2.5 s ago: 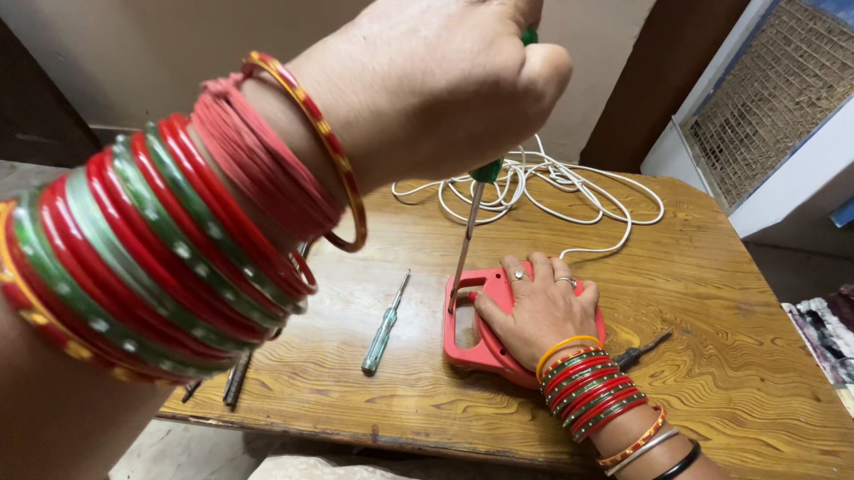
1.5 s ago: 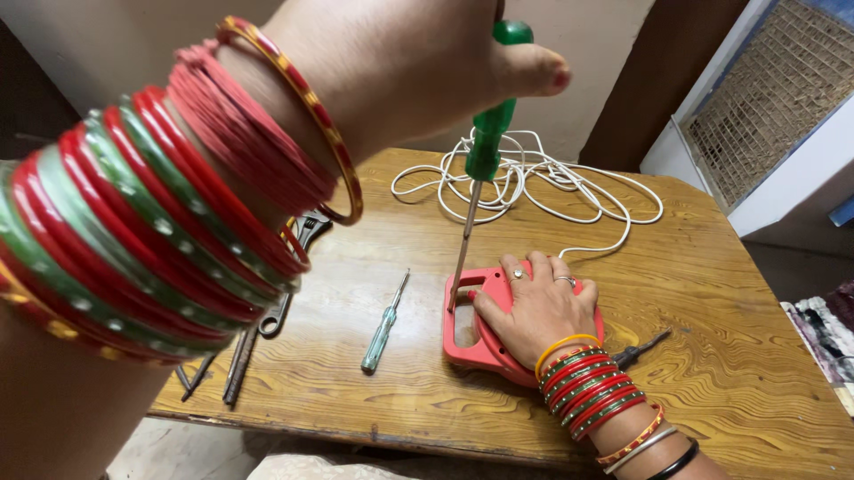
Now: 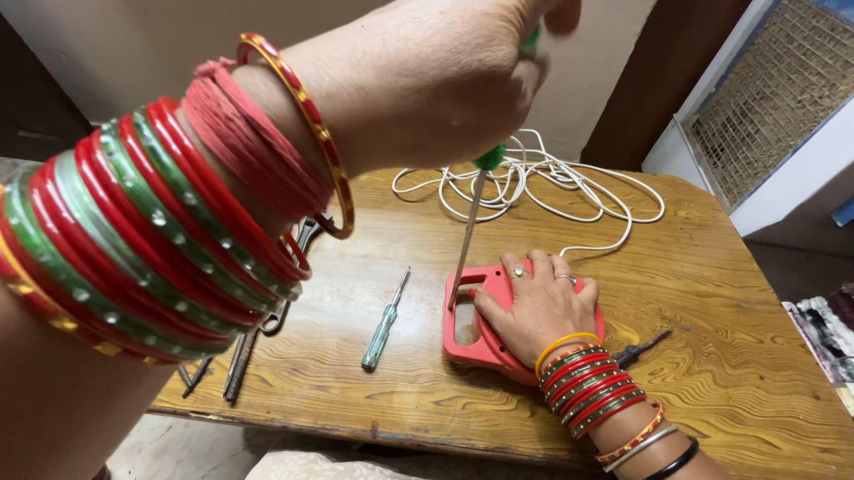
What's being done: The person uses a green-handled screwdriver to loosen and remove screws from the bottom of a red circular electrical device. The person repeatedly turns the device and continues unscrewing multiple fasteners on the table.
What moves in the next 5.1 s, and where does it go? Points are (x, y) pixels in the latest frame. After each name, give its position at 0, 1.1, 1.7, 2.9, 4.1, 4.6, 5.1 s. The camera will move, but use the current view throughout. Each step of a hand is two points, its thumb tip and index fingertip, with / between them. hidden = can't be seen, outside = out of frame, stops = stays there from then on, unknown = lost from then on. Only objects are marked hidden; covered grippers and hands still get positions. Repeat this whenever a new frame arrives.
long green-handled screwdriver: (482, 173) (462, 179) (471, 175) (457, 189) (479, 186) (474, 178) (466, 184)
left hand: (524, 57)/(540, 44) (505, 101)/(468, 68) (546, 50)/(520, 59) (470, 104)/(424, 104) (530, 89)/(498, 68) (534, 71)/(484, 76) (547, 97)/(483, 74)

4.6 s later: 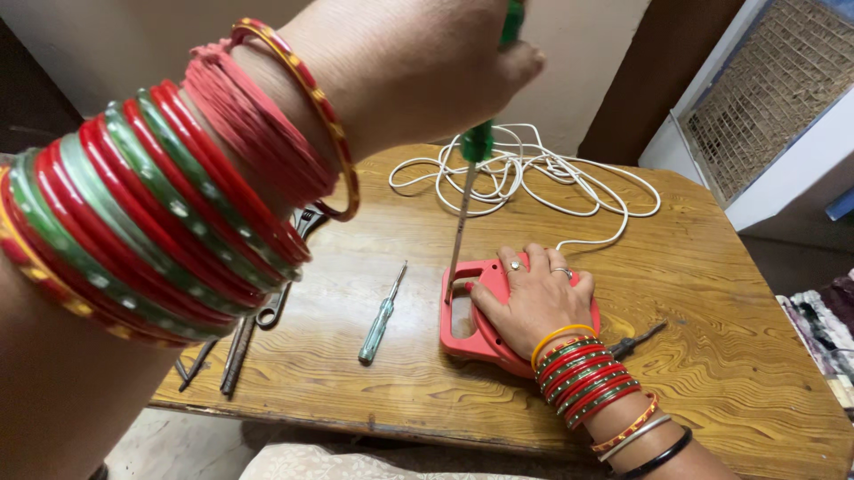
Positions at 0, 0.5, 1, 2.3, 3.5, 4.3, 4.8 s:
long green-handled screwdriver: (472, 168) (464, 174) (483, 174) (504, 179) (464, 173) (377, 237) (370, 261)
left hand: (534, 61)/(483, 65) (546, 87)/(483, 63) (564, 62)/(479, 70) (630, 70)/(520, 66) (512, 97)/(439, 90) (372, 266)/(369, 262) (362, 305)/(361, 292)

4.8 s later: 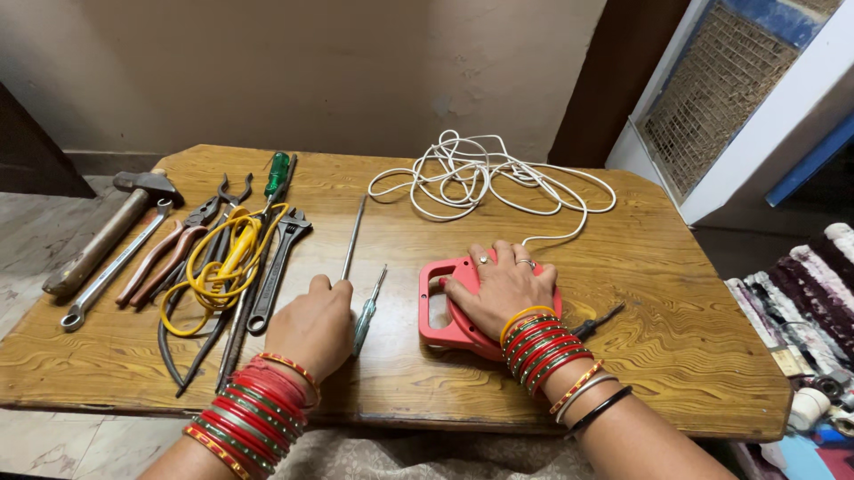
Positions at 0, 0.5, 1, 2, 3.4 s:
red extension cord reel: (483, 307) (480, 298) (478, 275) (447, 294) (464, 296)
left hand: (341, 314)/(339, 302) (429, 294)/(413, 281) (483, 288)/(454, 235) (459, 316)/(411, 241) (429, 291)/(439, 306)
right hand: (444, 286)/(475, 253) (451, 275)/(484, 241) (515, 216)/(460, 230) (543, 239)/(540, 228) (590, 227)/(589, 227)

